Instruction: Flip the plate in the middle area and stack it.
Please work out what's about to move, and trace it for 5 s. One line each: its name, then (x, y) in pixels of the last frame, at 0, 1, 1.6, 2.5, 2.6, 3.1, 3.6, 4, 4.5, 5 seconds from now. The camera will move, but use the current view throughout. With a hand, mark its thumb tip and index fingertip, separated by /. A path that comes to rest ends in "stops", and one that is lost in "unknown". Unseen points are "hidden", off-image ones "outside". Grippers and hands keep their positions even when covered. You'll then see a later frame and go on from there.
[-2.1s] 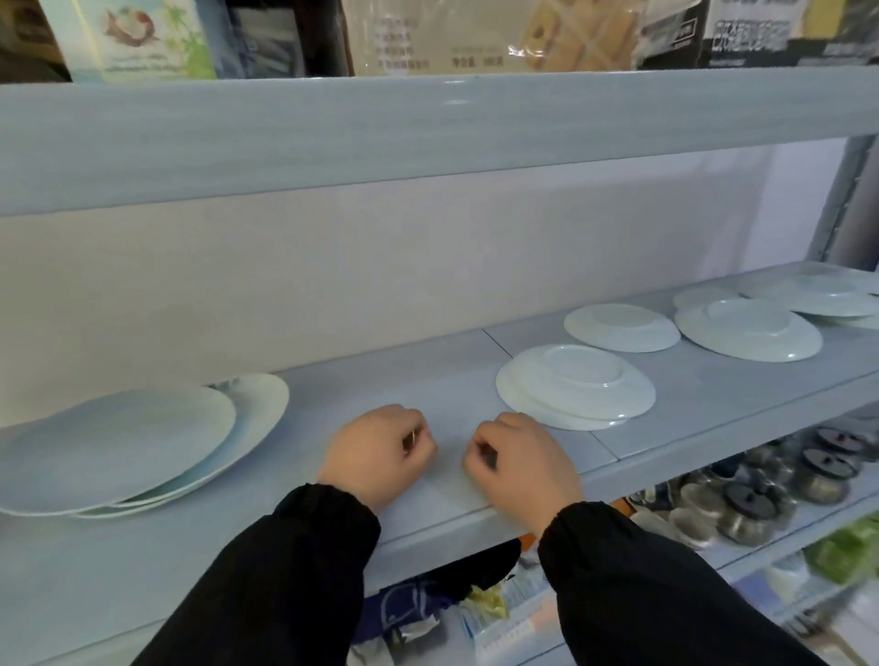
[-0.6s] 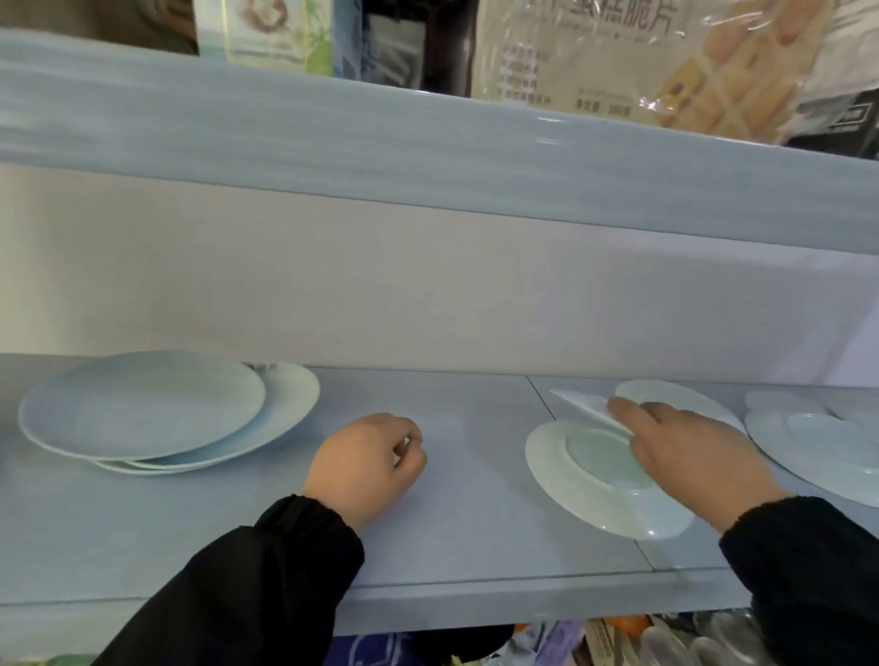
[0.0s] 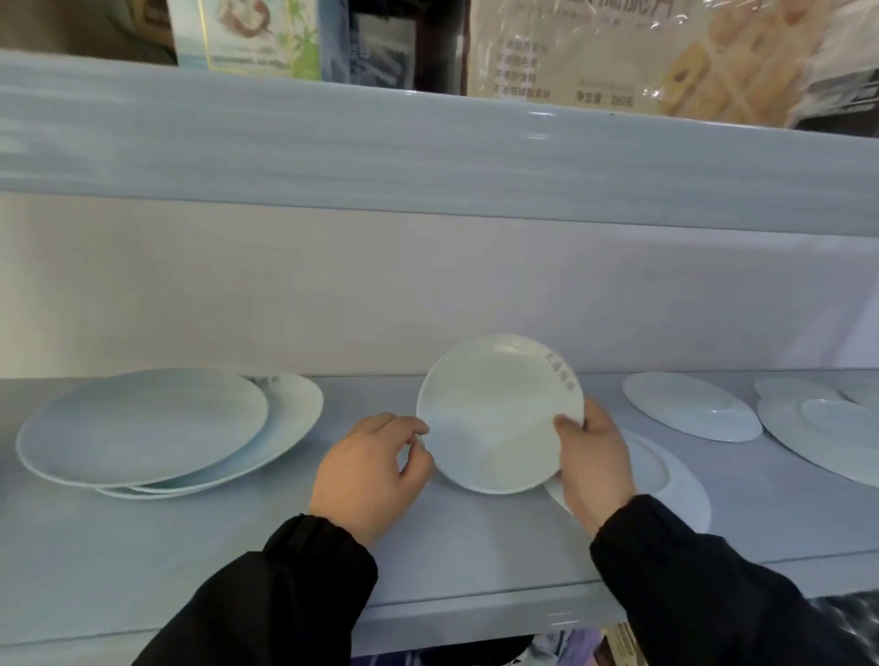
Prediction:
small white plate with lettering: (500, 413) (454, 452) stops
small white plate with lettering: (648, 481) (648, 481) (659, 497) (700, 569) (692, 554) (691, 434) (570, 418) (540, 435) (527, 439) (521, 439)
left hand: (415, 442)/(425, 432) (417, 448)/(428, 438) (409, 444)/(420, 430) (417, 454)/(435, 443) (417, 454)/(437, 442) (420, 456)/(441, 438) (407, 449)/(421, 420) (404, 449)/(412, 420) (404, 451)/(417, 423) (402, 453)/(418, 425)
right hand: (559, 423)/(548, 390) (508, 448)/(495, 427) (593, 512)/(598, 453) (675, 612)/(637, 515) (680, 584)/(639, 500) (716, 464)/(740, 427) (604, 447)/(598, 401) (574, 456)/(580, 409) (567, 451)/(573, 404) (566, 445)/(578, 399)

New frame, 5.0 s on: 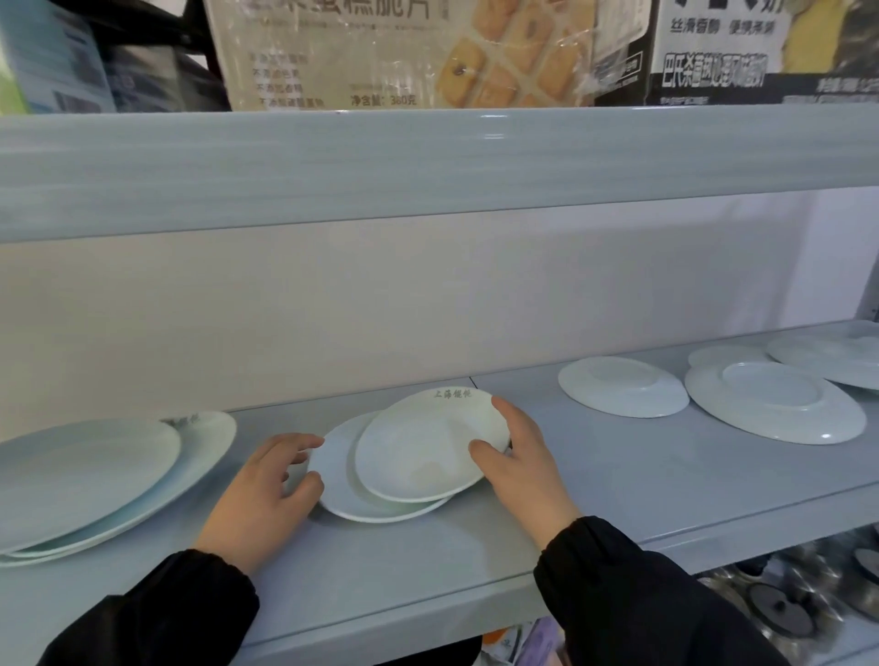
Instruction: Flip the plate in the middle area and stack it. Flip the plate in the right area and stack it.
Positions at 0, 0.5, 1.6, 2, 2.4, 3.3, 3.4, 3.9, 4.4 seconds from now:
small white plate with lettering: (622, 386) (622, 386) (622, 386) (622, 386) (622, 386) (626, 402) (626, 411) (616, 487) (614, 579)
left hand: (311, 477)/(325, 445) (313, 472)/(317, 428) (313, 474)/(322, 430) (318, 475)/(328, 437) (620, 421)/(619, 384) (670, 431)/(638, 397) (676, 442)/(642, 409) (683, 550)/(643, 489) (590, 639)/(609, 584)
right hand: (475, 444)/(489, 396) (485, 439)/(478, 414) (590, 441)/(605, 403) (698, 442)/(706, 399) (701, 436)/(711, 385) (696, 441)/(701, 395) (694, 441)/(701, 393) (693, 453)/(689, 399) (638, 461)/(626, 422)

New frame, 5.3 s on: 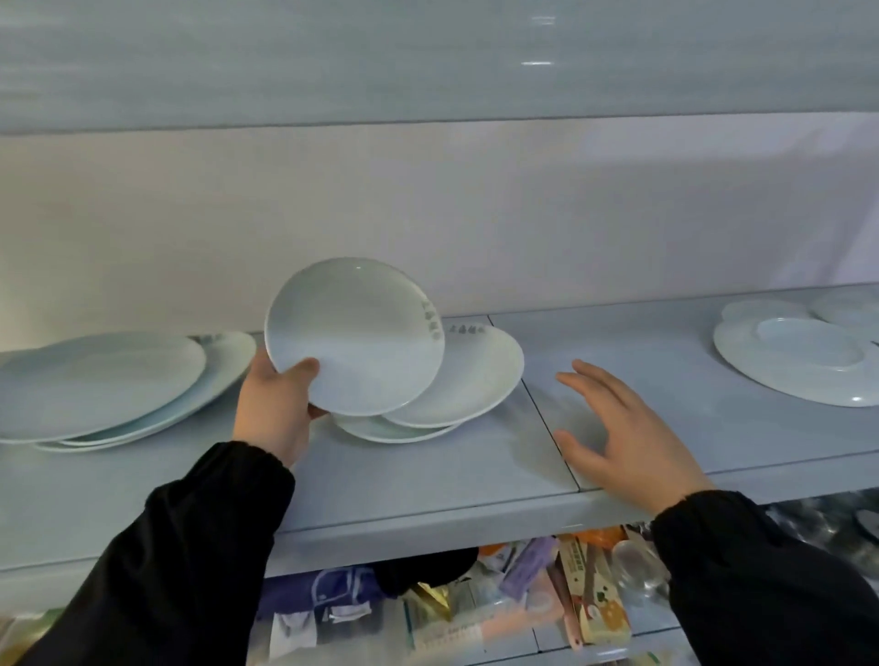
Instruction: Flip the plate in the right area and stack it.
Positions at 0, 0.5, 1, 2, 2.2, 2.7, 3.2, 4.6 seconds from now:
small white plate with lettering: (354, 336) (379, 371) (389, 374) (366, 382) stops
small white plate: (805, 357) (805, 357) (805, 357) (805, 357) (805, 357) (809, 355) (774, 366) (617, 372)
left hand: (316, 364)/(307, 328) (330, 386)/(324, 349) (338, 376)/(313, 334) (642, 439)/(652, 380) (651, 410)/(656, 357) (621, 394)/(629, 346) (612, 389)/(613, 345) (376, 357)/(371, 311)
right hand: (559, 434)/(558, 375) (556, 437)/(556, 378) (558, 431)/(559, 379) (635, 412)/(652, 351) (685, 408)/(700, 346) (763, 387)/(787, 339) (743, 411)/(756, 358) (669, 419)/(654, 365)

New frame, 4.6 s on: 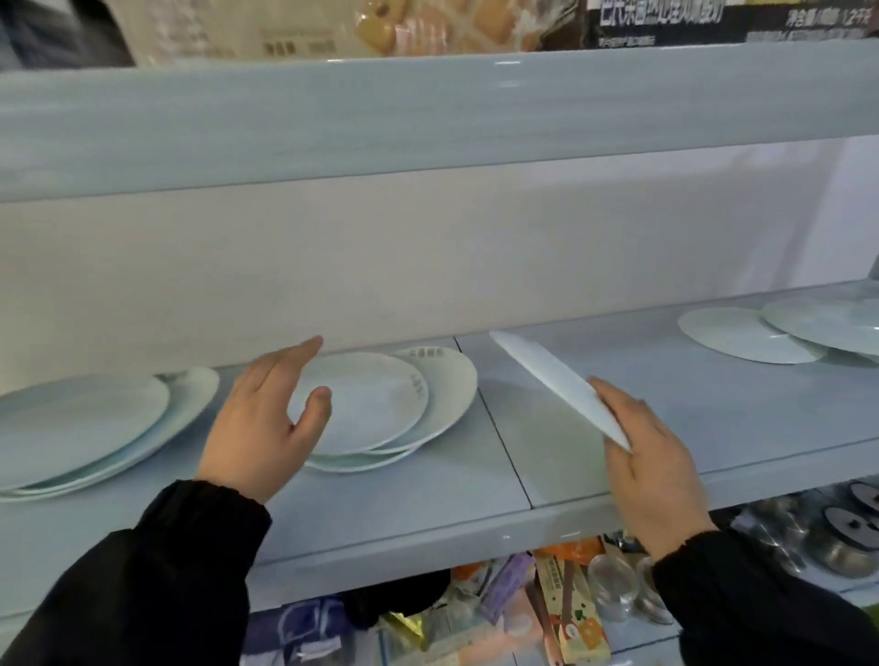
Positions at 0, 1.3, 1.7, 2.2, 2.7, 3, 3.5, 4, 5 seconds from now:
small white plate: (560, 389) (409, 378) (402, 384) (393, 377) stops
white plate with lettering: (834, 323) (834, 323) (834, 323) (834, 323) (834, 323) (834, 323) (834, 323) (838, 327) (718, 342)
left hand: (320, 389)/(318, 344) (255, 413)/(261, 375) (256, 412)/(263, 377) (247, 414)/(257, 378) (330, 426)/(321, 376) (620, 408)/(616, 357) (703, 357)/(697, 322) (686, 364)/(680, 329) (663, 331)/(644, 295)
right hand: (609, 431)/(590, 381) (460, 377)/(443, 336) (446, 378)/(443, 340) (468, 377)/(482, 327) (698, 423)/(695, 364) (764, 400)/(770, 342) (817, 386)/(823, 328) (825, 365)/(826, 363) (807, 313)/(812, 253)

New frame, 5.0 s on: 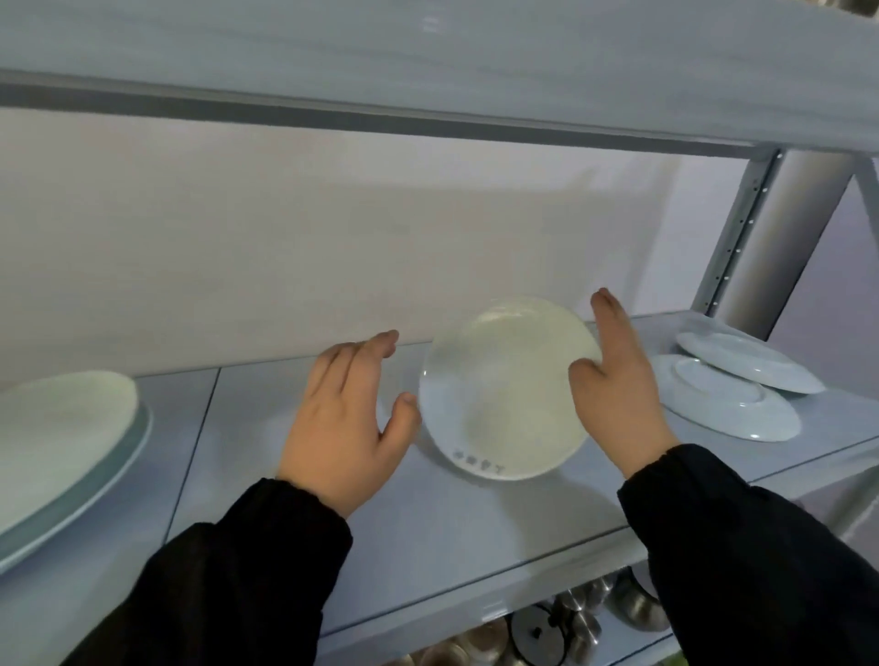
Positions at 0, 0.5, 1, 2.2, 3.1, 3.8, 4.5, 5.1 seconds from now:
white plate with lettering: (512, 390) (429, 436) (418, 437) (342, 460) stops
white plate with lettering: (557, 371) (557, 371) (557, 371) (562, 378) (588, 452) (563, 488) (599, 341) (444, 393)
left hand: (402, 391)/(392, 339) (404, 390)/(392, 342) (398, 399)/(393, 370) (344, 413)/(348, 368) (348, 417)/(360, 387) (351, 417)/(361, 389) (329, 398)/(327, 366) (320, 387)/(320, 360)
right hand: (590, 365)/(599, 293) (501, 413)/(468, 371) (453, 437)/(444, 411) (535, 420)/(555, 372) (589, 534)/(598, 461) (601, 567)/(601, 498) (656, 365)/(653, 347) (505, 396)/(501, 365)

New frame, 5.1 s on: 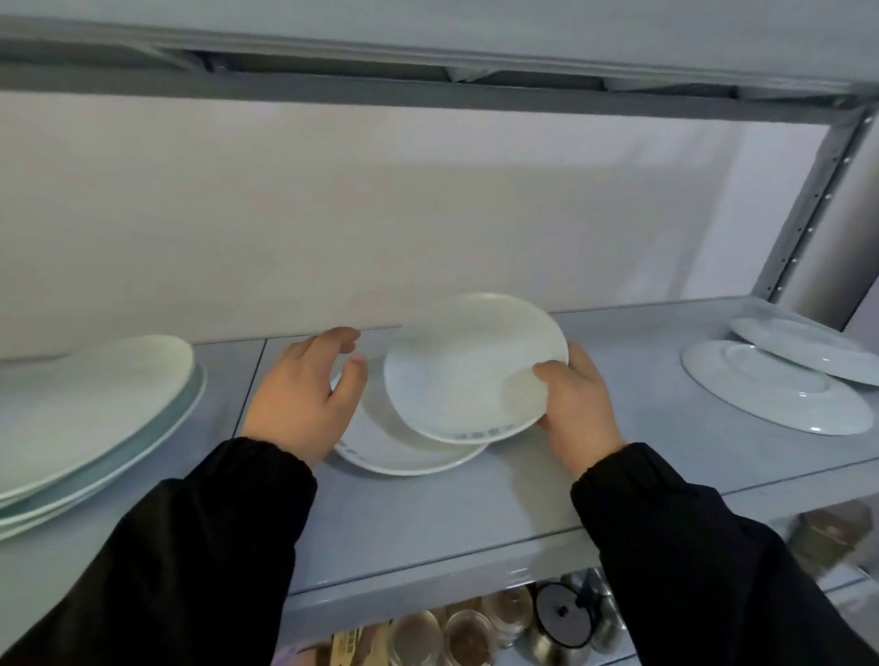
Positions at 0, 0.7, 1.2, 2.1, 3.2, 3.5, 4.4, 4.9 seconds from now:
white plate with lettering: (475, 368) (454, 390) stops
white ceramic plate: (775, 386) (775, 386) (775, 386) (775, 386) (775, 386) (778, 387) (621, 432) (620, 434)
left hand: (354, 353)/(356, 330) (348, 348)/(355, 330) (377, 364)/(386, 335) (440, 426)/(464, 386) (851, 452)/(821, 373) (867, 460)/(816, 377) (722, 519)/(654, 442) (698, 530)/(633, 443)
right hand: (537, 372)/(534, 341) (520, 382)/(516, 331) (507, 371)/(513, 331) (623, 474)/(638, 413) outside outside (694, 497)/(671, 402) (692, 524)/(668, 423)

